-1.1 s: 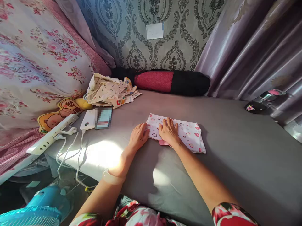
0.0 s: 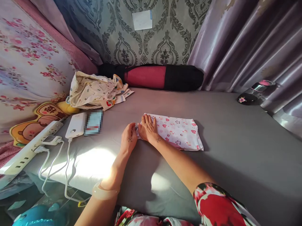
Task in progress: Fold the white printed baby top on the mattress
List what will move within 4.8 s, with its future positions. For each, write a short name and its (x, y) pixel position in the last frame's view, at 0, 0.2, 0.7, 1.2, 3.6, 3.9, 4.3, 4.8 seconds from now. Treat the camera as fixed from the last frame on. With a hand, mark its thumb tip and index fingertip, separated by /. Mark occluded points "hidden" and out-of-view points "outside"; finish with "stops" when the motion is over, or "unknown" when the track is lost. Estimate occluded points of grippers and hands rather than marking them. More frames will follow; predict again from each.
folded white garment with pink print and trim: (170, 132) (170, 132) (170, 132) (170, 132) (163, 133) (165, 130) (206, 130) (256, 137)
left hand: (134, 128)/(136, 125) (135, 128)/(137, 124) (149, 133)/(150, 125) (156, 140)/(153, 128) unknown
right hand: (139, 123)/(142, 115) (139, 124)/(142, 116) (157, 124)/(159, 117) (159, 128)/(161, 119) (192, 131)/(197, 134) (194, 132)/(199, 134) (243, 134)/(249, 139) outside

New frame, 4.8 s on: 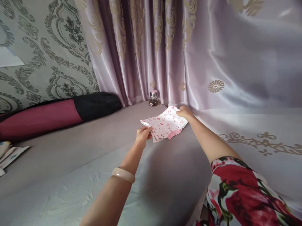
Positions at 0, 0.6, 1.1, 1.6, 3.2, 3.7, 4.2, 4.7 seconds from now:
white printed long-sleeved baby top: outside outside outside outside outside outside outside (47, 162)
left hand: (154, 127)/(151, 130) (154, 129)/(153, 131) (132, 150)/(128, 142) (85, 194)/(80, 181) outside outside outside outside
right hand: (178, 113)/(178, 113) (180, 112)/(180, 112) (172, 117)/(174, 115) (170, 115)/(173, 113) (106, 154)/(111, 143) (105, 157)/(110, 146) (104, 158)/(109, 149) (102, 158)/(105, 148)

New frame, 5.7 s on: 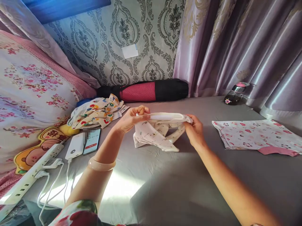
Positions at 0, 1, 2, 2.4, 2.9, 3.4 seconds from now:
white printed long-sleeved baby top: (158, 131) (180, 140) (176, 141) (178, 144) (166, 145) (150, 134)
left hand: (150, 117)/(137, 118) (169, 156)/(163, 143) (139, 130)/(140, 126) (154, 132)/(150, 129) (140, 126)/(139, 129) (127, 106)/(125, 110)
right hand: (183, 122)/(182, 117) (192, 117)/(191, 121) (202, 117)/(195, 114) (193, 121)/(191, 120) (190, 122)/(190, 123) (183, 104)/(183, 105)

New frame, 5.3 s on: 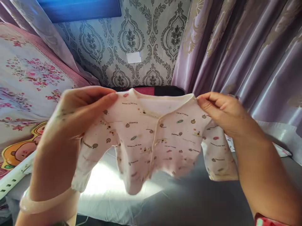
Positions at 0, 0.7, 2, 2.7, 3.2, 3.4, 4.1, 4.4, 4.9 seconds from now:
white printed long-sleeved baby top: (156, 138) (156, 155) (155, 144) stops
right hand: (195, 101)/(193, 105) (173, 130)/(172, 131) (183, 133)/(182, 135) (200, 150)/(199, 148) (209, 140)/(206, 137) (197, 133)/(194, 132) (171, 124)/(169, 125) (176, 125)/(174, 124) (179, 153)/(184, 160)

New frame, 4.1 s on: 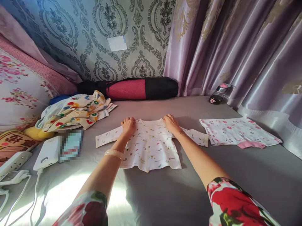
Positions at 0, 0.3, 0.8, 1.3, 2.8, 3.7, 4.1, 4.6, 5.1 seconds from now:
left hand: (134, 122)/(135, 121) (130, 127)/(129, 124) (126, 151)/(122, 152) (128, 154)/(127, 148) (144, 168)/(146, 167) (147, 167)/(151, 167) (147, 166)/(151, 166) (147, 166)/(151, 166) (149, 162)/(149, 166)
right hand: (165, 120)/(163, 121) (170, 121)/(168, 120) (174, 151)/(180, 159) (175, 157)/(182, 164) (162, 170)/(158, 168) (165, 163)/(162, 167) (166, 163)/(164, 167) (166, 163)/(165, 167) (188, 141)/(183, 142)

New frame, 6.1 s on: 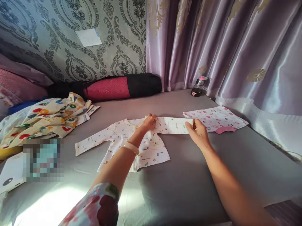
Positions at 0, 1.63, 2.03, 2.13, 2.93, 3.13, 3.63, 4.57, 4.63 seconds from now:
right hand: (186, 124)/(187, 124) (143, 110)/(143, 112) (134, 119)/(133, 124) (132, 124)/(132, 130) (141, 128)/(145, 121) (148, 126)/(149, 120) (157, 131)/(157, 126) (150, 127)/(150, 125) (146, 127)/(146, 124)

